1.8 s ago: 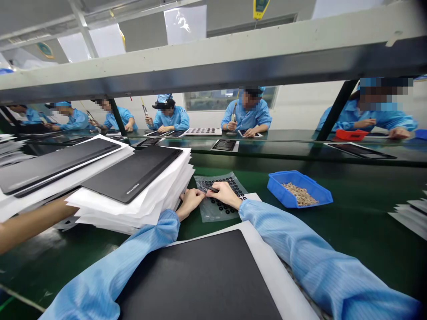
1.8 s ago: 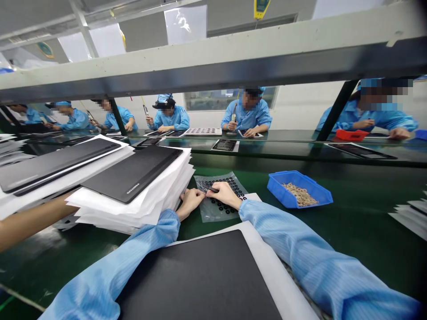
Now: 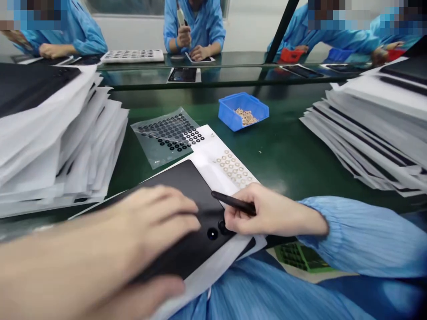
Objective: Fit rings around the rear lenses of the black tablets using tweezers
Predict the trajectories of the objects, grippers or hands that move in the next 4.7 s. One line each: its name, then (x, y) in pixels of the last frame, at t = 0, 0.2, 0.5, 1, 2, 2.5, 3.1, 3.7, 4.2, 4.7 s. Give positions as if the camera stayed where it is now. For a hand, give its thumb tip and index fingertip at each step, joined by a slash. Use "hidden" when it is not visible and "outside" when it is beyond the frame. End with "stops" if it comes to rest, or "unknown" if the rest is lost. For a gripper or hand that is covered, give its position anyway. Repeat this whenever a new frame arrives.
black tweezers: (235, 203) (237, 199) (234, 200) (231, 204) (274, 220) (277, 228) (275, 225) (274, 222) (272, 223) (270, 217)
right hand: (235, 228)/(234, 233) (233, 228)/(230, 229) (234, 226)/(230, 229) (226, 223)/(232, 226) (234, 222)/(244, 229) (233, 223)/(241, 232) (233, 219)/(242, 229) (233, 220)/(241, 230) (234, 216)/(241, 227) (234, 225)/(239, 224)

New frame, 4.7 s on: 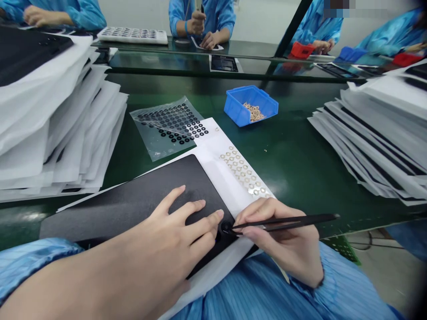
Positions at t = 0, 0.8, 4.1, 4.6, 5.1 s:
black tweezers: (284, 223) (289, 220) (248, 130) (248, 138) (275, 185)
white sheet of gold rings: (232, 163) (232, 163) (252, 188) (248, 189) (248, 184)
left hand: (214, 279)/(234, 242) (211, 284)/(232, 237) (231, 144)/(229, 150) unknown
right hand: (241, 227)/(247, 227) (243, 220)/(249, 225) (231, 126)/(236, 137) (232, 139)/(238, 145) (262, 175)/(263, 187)

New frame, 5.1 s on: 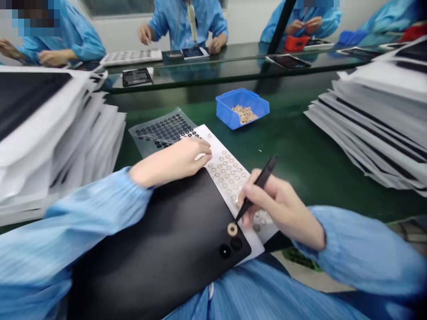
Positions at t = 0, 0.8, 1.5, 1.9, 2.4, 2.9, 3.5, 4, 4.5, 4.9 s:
black tweezers: (257, 188) (283, 223) (288, 228) (298, 236) (299, 240) (301, 244) (299, 239) (303, 243) (308, 258) (306, 252)
white sheet of gold rings: (240, 188) (235, 177) stops
gold adhesive ring: (232, 229) (238, 244) (238, 244) (239, 241) (238, 241) (238, 242) (238, 238) (238, 237) (238, 240) (239, 244)
right hand: (241, 180)/(248, 191) (268, 217)/(266, 229) (264, 225)/(267, 233) (279, 233)/(278, 232) (269, 236)/(274, 237) (265, 237)/(272, 240) (272, 234)/(274, 236) (268, 235)/(273, 237) (261, 246)/(272, 248) (270, 247)/(274, 251)

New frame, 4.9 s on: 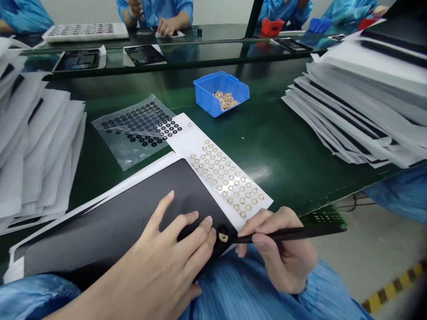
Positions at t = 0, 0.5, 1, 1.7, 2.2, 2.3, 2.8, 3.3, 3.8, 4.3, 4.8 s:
black tweezers: (288, 235) (264, 45) (186, 67) (147, 124) (129, 128) (130, 128) (134, 133) (141, 126) (139, 131) (137, 127) (164, 139)
clear sheet of black rings: (134, 130) (134, 130) (138, 131) (141, 131) (143, 129) (144, 129) (142, 131) (143, 131) (145, 131) (143, 132) (137, 131)
gold adhesive ring: (223, 237) (224, 76) hidden hidden hidden hidden hidden hidden hidden hidden hidden
left hand: (214, 285)/(218, 237) (205, 276)/(214, 239) (122, 151)/(120, 151) (120, 137)/(121, 143) (130, 136)/(133, 141) (130, 137)/(134, 140) (133, 138)/(136, 142) (134, 138)/(136, 142) (133, 138)/(136, 142) (135, 140)/(137, 143) (127, 148)/(108, 155)
right hand: (255, 234)/(259, 239) (244, 54)/(247, 59) (181, 77)/(188, 86) (137, 128)/(144, 128) (129, 134)/(135, 140) (130, 135)/(136, 140) (134, 137)/(141, 142) (132, 134)/(138, 139) (131, 138)/(140, 142) (135, 134)/(144, 136) (155, 168)/(166, 170)

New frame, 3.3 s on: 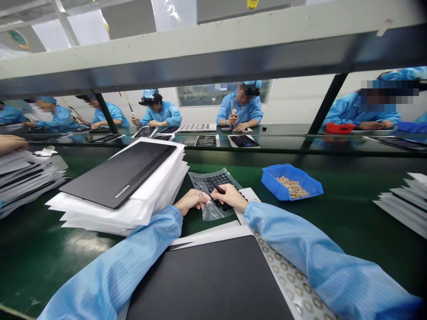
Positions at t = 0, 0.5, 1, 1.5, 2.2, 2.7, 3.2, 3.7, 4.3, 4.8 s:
black tweezers: (220, 190) (217, 193) (218, 191) (256, 219) (279, 253) (280, 251) (303, 313) outside outside outside
black lens ring: hidden hidden hidden (245, 242) (265, 277) (267, 276) (270, 282) (268, 290) stops
left hand: (211, 197)/(210, 200) (211, 197)/(210, 199) (212, 199)/(211, 201) (213, 207)/(202, 208) (262, 282)/(252, 292) (270, 283)/(257, 291) (276, 280)/(268, 295) (280, 286)/(263, 297) (273, 282)/(270, 298) (283, 284)/(268, 298)
right hand: (212, 195)/(214, 199) (211, 196)/(214, 201) (214, 195)/(220, 199) (246, 239)/(253, 245) (269, 275)/(274, 279) (269, 275)/(276, 280) (275, 282)/(277, 292) (286, 312)/(269, 296) (282, 304)/(277, 298) (277, 305)/(267, 295)

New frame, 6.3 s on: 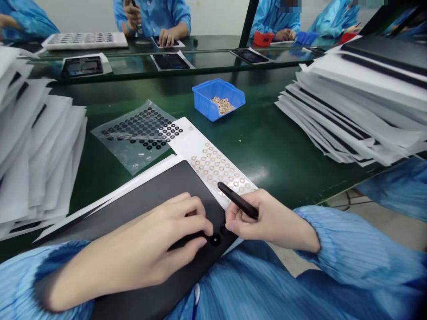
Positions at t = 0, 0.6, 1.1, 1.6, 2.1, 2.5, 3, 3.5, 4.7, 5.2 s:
black tweezers: (239, 201) (234, 211) (230, 205) (223, 204) (224, 204) (222, 205) (282, 197) (279, 218) (285, 229) (281, 227)
left hand: (200, 238)/(214, 241) (199, 243)/(215, 250) (200, 242)/(212, 246) stops
right hand: (237, 232)/(236, 234) (232, 230)/(237, 234) (230, 235)/(233, 234) (231, 236)/(231, 235) (227, 236)/(232, 235) (231, 238)/(231, 236) (260, 192)/(243, 221) (241, 240)/(243, 226) (239, 239)/(244, 231) (238, 246)/(241, 234)

